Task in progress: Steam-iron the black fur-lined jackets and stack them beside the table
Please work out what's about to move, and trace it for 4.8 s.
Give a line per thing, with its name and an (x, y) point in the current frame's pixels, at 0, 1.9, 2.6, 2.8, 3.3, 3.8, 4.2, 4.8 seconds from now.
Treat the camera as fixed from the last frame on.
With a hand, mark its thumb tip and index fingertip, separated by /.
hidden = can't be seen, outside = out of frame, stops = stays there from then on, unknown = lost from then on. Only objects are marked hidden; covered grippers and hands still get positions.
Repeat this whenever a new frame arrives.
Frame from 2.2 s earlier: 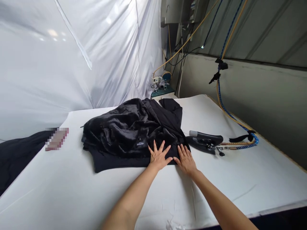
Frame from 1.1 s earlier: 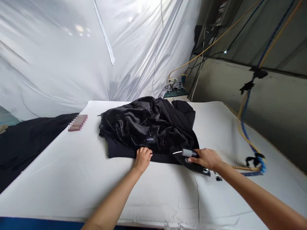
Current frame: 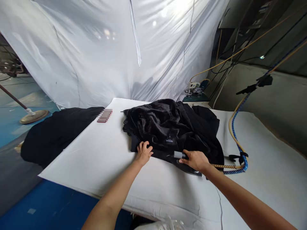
black steam iron with hose: (187, 164) (154, 151) (148, 149) (146, 147) (133, 143) (155, 153) (161, 158) (154, 152)
left hand: (152, 153)/(153, 149) (132, 126)/(133, 129) unknown
right hand: (180, 159)/(183, 155) (147, 144)/(153, 143) (142, 142)/(150, 141) (140, 140)/(148, 139) (125, 138)/(134, 138) (148, 143)/(156, 145) (154, 150)/(161, 149) (147, 144)/(154, 143)

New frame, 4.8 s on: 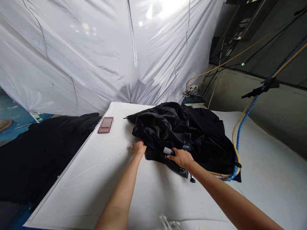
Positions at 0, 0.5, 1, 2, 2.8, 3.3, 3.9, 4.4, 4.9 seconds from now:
black fur-lined jacket: (184, 134) (184, 134) (183, 136) (185, 137) (185, 135) (185, 135) (187, 135) (182, 135) (178, 137)
black steam iron with hose: (177, 164) (164, 160) (168, 164) (198, 173) (173, 162) (171, 165) (166, 161) (195, 179) (241, 182)
left hand: (146, 147)/(145, 147) (137, 142)/(138, 140) (143, 142)/(145, 141) (144, 149)/(144, 144) (143, 146)/(146, 142) (144, 145)/(145, 141) (139, 143)/(144, 140) (161, 147)/(167, 147) (186, 152)/(191, 153)
right hand: (168, 155)/(172, 153) (155, 153)/(160, 150) (158, 157)/(163, 154) (186, 164)/(189, 161) (164, 154)/(168, 152) (162, 160)/(165, 155) (155, 156)/(160, 153) (184, 174)/(187, 169) (228, 174)/(231, 173)

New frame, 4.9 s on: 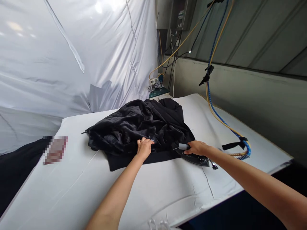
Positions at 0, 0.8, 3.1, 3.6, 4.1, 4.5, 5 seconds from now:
black fur-lined jacket: (143, 132) (146, 132) (135, 120) (140, 129) (142, 134) (145, 138) (148, 138)
black steam iron with hose: (193, 155) (193, 155) hidden (209, 140) stops
left hand: (150, 145)/(155, 144) (165, 144)/(162, 138) (123, 147)/(110, 136) (130, 150)/(126, 143) (128, 161)/(135, 153) (125, 164)/(132, 159) (165, 156)/(165, 150)

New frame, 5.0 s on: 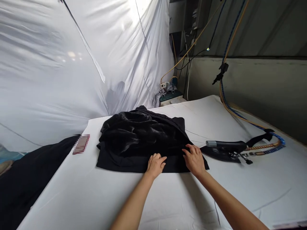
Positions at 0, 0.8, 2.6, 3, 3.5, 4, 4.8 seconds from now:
black fur-lined jacket: (146, 142) (153, 140) (148, 146) stops
black steam iron with hose: (223, 151) (223, 151) (222, 150) (210, 161) (197, 161) (201, 158) (182, 164)
left hand: (166, 163)/(167, 156) (156, 171)/(161, 160) (182, 168)/(181, 157) (173, 165)/(173, 159) (148, 170)/(148, 163) (149, 170)/(142, 162) (141, 170)/(138, 160)
right hand: (184, 154)/(182, 149) (178, 159)/(175, 149) (206, 142)/(214, 142) (196, 157)/(202, 153) (190, 161)/(188, 153) (189, 155)/(194, 152) (170, 162)/(173, 156)

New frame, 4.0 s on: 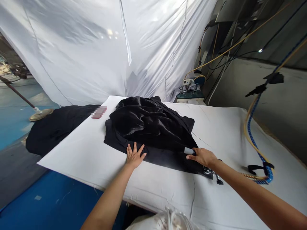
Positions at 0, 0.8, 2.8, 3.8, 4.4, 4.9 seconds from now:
black fur-lined jacket: (151, 132) (151, 132) (136, 122) (138, 126) (140, 125) (137, 124)
black steam iron with hose: (198, 163) (176, 160) (132, 146) (132, 149) (133, 151) (126, 140)
left hand: (145, 153)/(142, 145) (139, 150)/(139, 142) (118, 117)/(119, 114) (117, 143)/(121, 137) (120, 140)/(125, 136) (108, 128)/(111, 128)
right hand: (186, 155)/(192, 154) (166, 153)/(171, 150) (123, 140)/(132, 139) unknown

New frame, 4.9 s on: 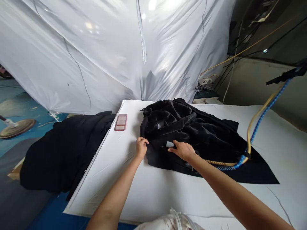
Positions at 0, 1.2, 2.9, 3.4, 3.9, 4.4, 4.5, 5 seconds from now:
black steam iron with hose: (179, 157) (162, 157) (185, 165) (175, 163) (164, 158) (159, 155) (158, 155) (170, 157)
left hand: (145, 144)/(150, 143) (142, 137)/(145, 131) (140, 147)/(141, 143) (144, 147)/(148, 141) (142, 143)/(144, 137) (135, 136)/(139, 133) (135, 135)/(140, 132) (142, 136)/(147, 133)
right hand: (169, 149)/(173, 145) (152, 145)/(160, 146) (174, 155)/(179, 152) (164, 154)/(169, 150) (153, 146)/(160, 145) (148, 148)/(154, 145) (148, 148)/(154, 145) (158, 148)/(163, 146)

